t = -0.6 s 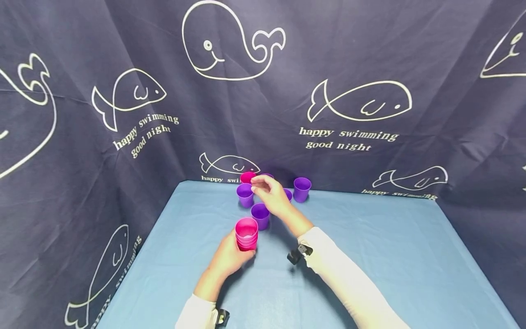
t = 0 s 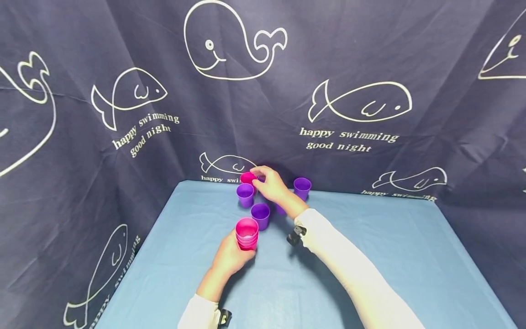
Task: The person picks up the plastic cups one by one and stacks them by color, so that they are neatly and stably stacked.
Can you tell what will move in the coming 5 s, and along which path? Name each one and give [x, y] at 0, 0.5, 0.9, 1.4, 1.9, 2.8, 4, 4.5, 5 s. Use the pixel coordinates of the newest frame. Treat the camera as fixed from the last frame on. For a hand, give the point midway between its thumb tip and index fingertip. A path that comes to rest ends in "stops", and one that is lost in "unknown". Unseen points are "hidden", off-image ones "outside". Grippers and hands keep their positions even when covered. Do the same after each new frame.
pink plastic cup: [248, 178] [248, 178] [248, 178] [249, 179] [248, 180] [252, 174] [262, 171] [264, 175] [261, 184]

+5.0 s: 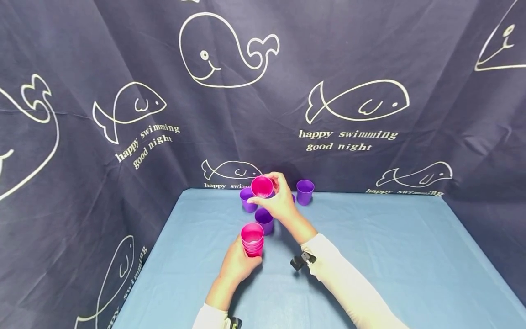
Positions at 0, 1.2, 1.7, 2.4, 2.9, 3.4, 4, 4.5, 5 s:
pink plastic cup: [261, 188] [268, 204] [269, 207] [262, 213] [260, 216] [257, 222] [251, 228] [243, 227] [243, 228]
right hand: [262, 189] [271, 204] [272, 204] [263, 211] [262, 216] [258, 223] [251, 230] [258, 222] [268, 215]

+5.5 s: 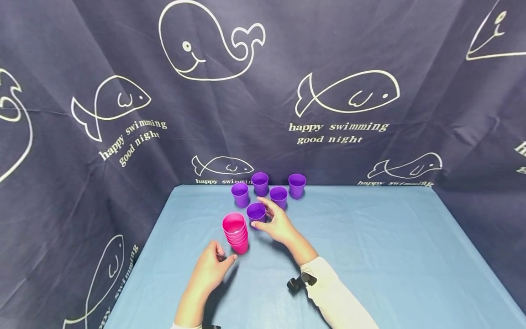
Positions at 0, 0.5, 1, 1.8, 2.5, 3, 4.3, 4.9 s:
purple plastic cup: [256, 215] [259, 216] [268, 219] [283, 220] [285, 223] [282, 225] [276, 230] [275, 232]
left hand: [234, 258] [255, 273] [281, 267] [283, 237] [283, 224] [280, 224] [281, 231] [281, 234]
right hand: [259, 211] [261, 211] [265, 214] [279, 216] [283, 219] [280, 223] [288, 203] [287, 207]

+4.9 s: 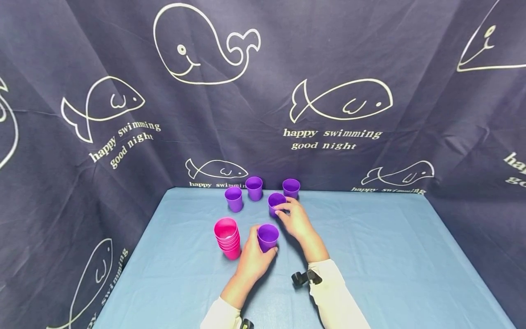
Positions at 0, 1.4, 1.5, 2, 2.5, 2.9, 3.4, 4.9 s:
purple plastic cup: [277, 204] [282, 205] [282, 205] [280, 208] [274, 215] [270, 220] [267, 225] [265, 232]
right hand: [280, 211] [285, 202] [286, 202] [284, 204] [278, 211] [274, 216] [270, 221] [269, 234]

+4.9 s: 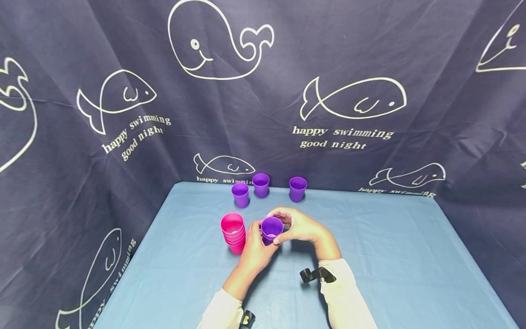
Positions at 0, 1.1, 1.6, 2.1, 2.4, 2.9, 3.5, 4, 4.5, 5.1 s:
purple plastic cup: [298, 189] [298, 189] [298, 189] [298, 189] [297, 186] [296, 186] [298, 188] [297, 191] [293, 197] [291, 201]
right hand: [276, 231] [305, 196] [305, 194] [308, 190] [304, 189] [305, 188] [303, 192] [299, 194] [297, 200] [294, 203]

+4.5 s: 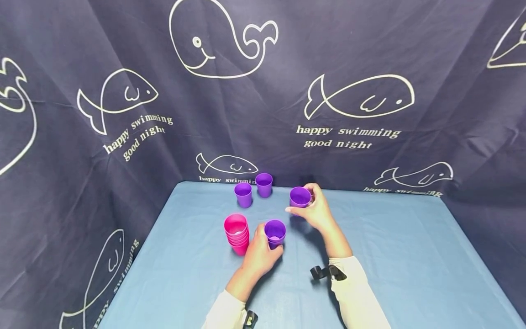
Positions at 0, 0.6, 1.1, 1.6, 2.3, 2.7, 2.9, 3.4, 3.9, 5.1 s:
purple plastic cup: [299, 199] [296, 203] [292, 206] [285, 211] [280, 216] [278, 218] [277, 220] [275, 224] stops
right hand: [301, 200] [298, 203] [294, 205] [286, 210] [280, 218] [279, 220] [278, 223] [277, 228] [275, 230] [279, 216]

